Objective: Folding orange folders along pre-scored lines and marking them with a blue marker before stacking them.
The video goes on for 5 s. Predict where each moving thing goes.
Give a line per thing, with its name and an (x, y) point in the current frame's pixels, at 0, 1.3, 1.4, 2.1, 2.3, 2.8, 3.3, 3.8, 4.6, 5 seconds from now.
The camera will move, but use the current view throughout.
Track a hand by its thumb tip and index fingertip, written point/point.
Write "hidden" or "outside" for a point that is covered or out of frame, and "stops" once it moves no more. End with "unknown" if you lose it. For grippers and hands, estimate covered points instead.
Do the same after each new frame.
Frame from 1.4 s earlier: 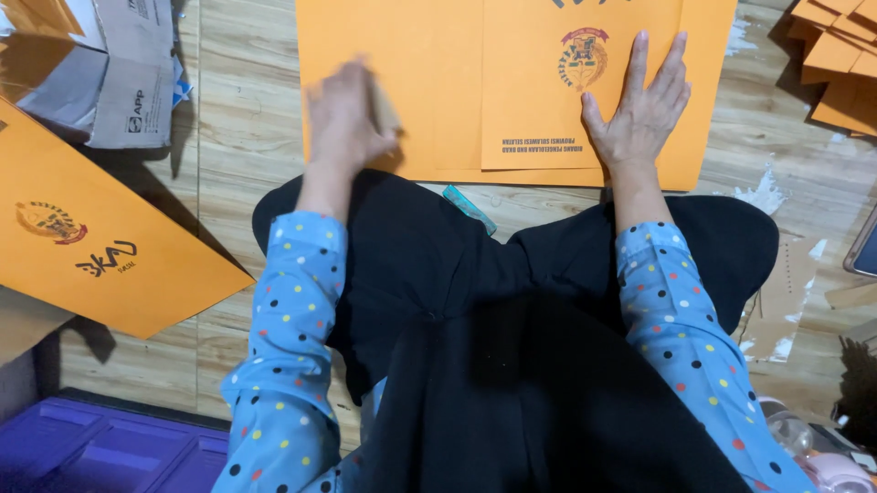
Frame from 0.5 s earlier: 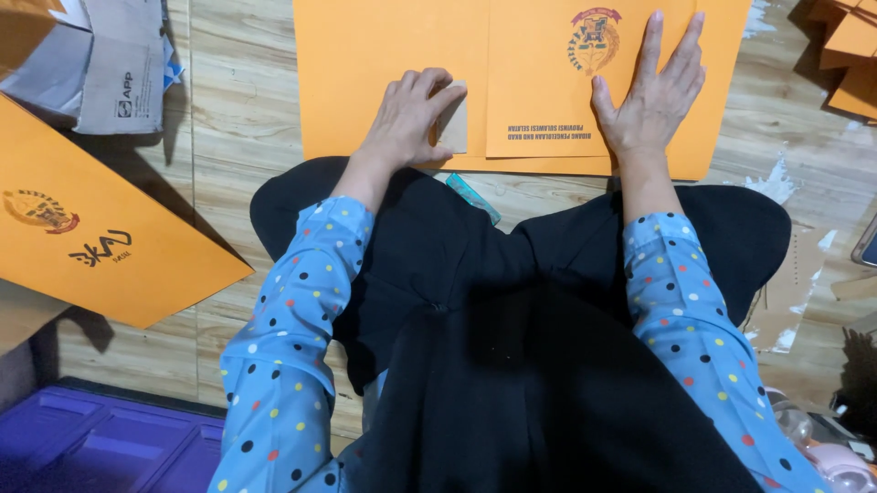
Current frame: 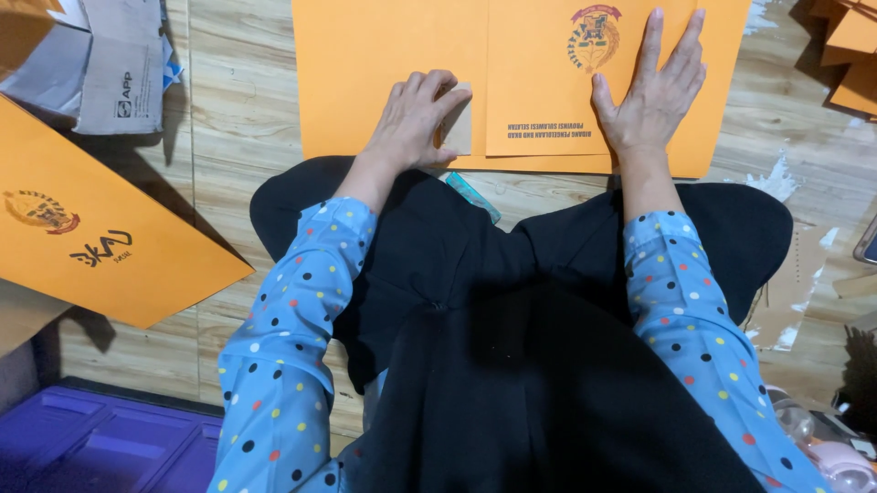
orange printed folder: (582, 66) (568, 64) stops
left hand: (449, 158)/(465, 96) (449, 157)/(466, 94) (450, 157)/(466, 94) (448, 157)/(465, 95) (449, 157)/(465, 97) (447, 150)/(477, 105) (448, 150)/(476, 105) (447, 151)/(475, 107) (439, 131)/(450, 118) (440, 127)/(449, 128)
right hand: (594, 70)/(660, 13) (577, 61)/(648, 7) stops

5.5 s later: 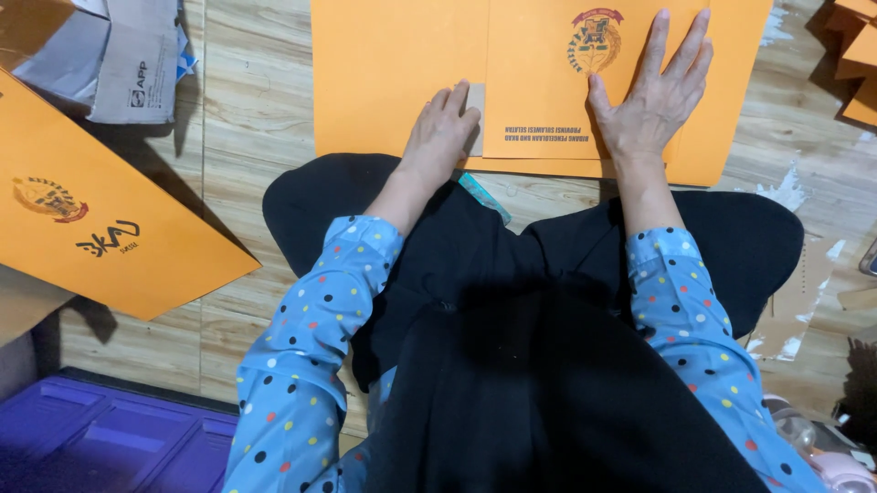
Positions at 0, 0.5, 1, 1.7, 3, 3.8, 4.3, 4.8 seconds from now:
left hand: (452, 153)/(467, 119) (455, 153)/(466, 119) (481, 166)/(473, 117) (482, 156)/(474, 116) (457, 120)/(458, 121) (478, 145)/(468, 122) stops

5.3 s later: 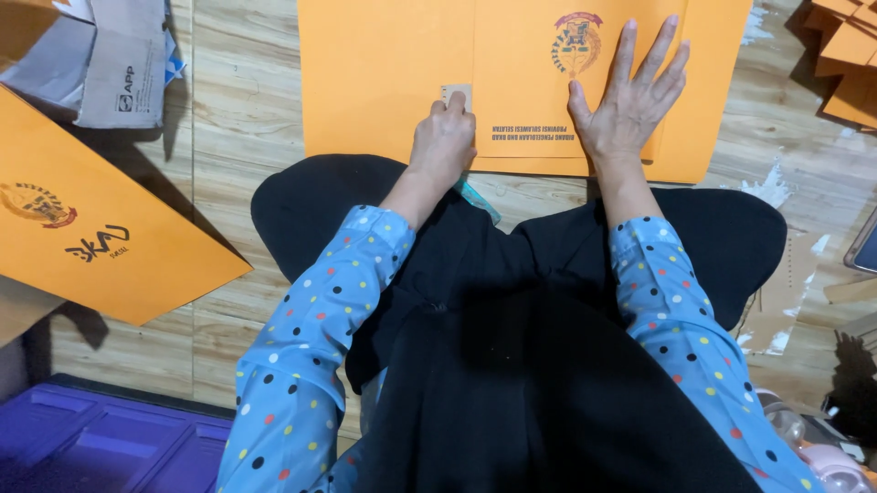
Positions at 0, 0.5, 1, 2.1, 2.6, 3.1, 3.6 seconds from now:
orange printed folder: (566, 70) (569, 70) (577, 59) (576, 58) (576, 39) (575, 43) (574, 64)
left hand: (468, 152)/(461, 130) (468, 152)/(461, 130) (517, 132)/(544, 88) (516, 129)/(545, 83) (513, 128)/(544, 83) (509, 134)/(543, 85) (519, 135)/(546, 89)
right hand: (571, 75)/(634, 23) (574, 73)/(634, 22) (578, 75)/(643, 21) (607, 85)/(671, 41) outside outside (609, 150)/(662, 106)

